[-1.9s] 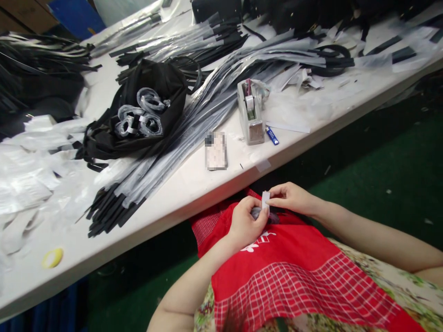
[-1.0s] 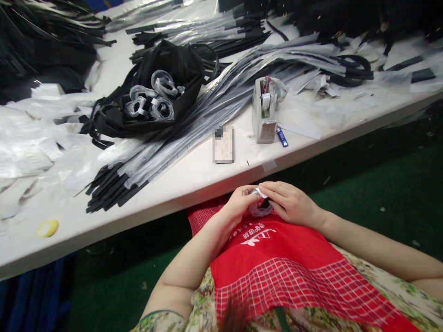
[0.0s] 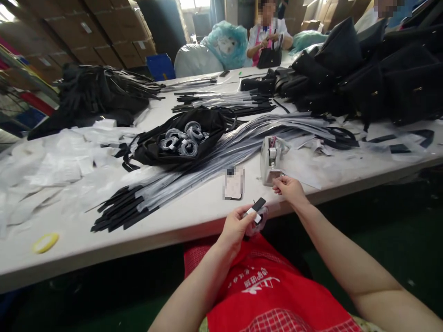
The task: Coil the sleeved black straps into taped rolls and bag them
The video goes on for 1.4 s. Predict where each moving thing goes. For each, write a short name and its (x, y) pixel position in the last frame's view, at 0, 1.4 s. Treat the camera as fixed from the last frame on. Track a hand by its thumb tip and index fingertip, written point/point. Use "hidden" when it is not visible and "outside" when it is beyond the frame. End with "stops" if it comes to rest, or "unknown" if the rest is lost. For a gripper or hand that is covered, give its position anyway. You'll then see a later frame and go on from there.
coiled black strap in clear sleeve: (256, 218) (270, 218)
white paper strip: (254, 215) (273, 222)
left hand: (258, 212)/(256, 207) (279, 229)/(275, 211)
right hand: (272, 177)/(274, 183) (261, 219)/(261, 221)

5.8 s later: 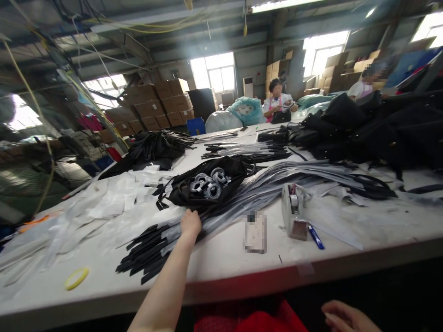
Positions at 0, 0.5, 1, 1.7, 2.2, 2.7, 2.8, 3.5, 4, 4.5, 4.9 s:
black strap in clear sleeve: (232, 198) (326, 229) outside (342, 315) (318, 307) (355, 330) (343, 311) (355, 314) (343, 307) (319, 293) (333, 301)
left hand: (194, 217)/(197, 218) outside outside outside (293, 245)/(301, 245) (339, 330)/outside (341, 324)/outside (348, 314)/outside (336, 304)/(336, 310) (318, 274)/(324, 277) (321, 277)/outside

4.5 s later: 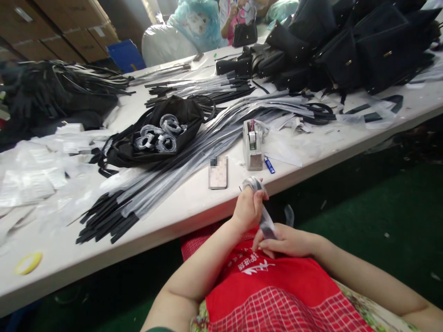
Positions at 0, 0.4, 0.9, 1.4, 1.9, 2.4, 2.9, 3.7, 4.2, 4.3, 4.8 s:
black strap in clear sleeve: (262, 205) (271, 207) (251, 195) (259, 210) (262, 197) (260, 204) (271, 237) stops
white paper strip: hidden hidden hidden (283, 162) (283, 162) (283, 162) (283, 162) (278, 158) (271, 195) (270, 211) (280, 231)
left hand: (260, 193)/(267, 193) (263, 194)/(272, 224) (254, 188)/(254, 194) (254, 186)/(262, 214) (251, 185)/(255, 193) (256, 193)/(259, 191) (267, 216)/(270, 217) (264, 218)/(269, 223) (261, 209)/(270, 221) (261, 209)/(272, 220) (264, 211)/(273, 221)
right hand: (263, 240)/(261, 250) (283, 198)/(277, 197) (266, 227)/(262, 239) (269, 200)/(265, 212) (265, 200)/(265, 211) (262, 208)/(260, 203) (268, 232)/(265, 230) (286, 161)/(285, 162) (288, 193)/(283, 197) (287, 208)/(283, 211) (286, 232)/(288, 232)

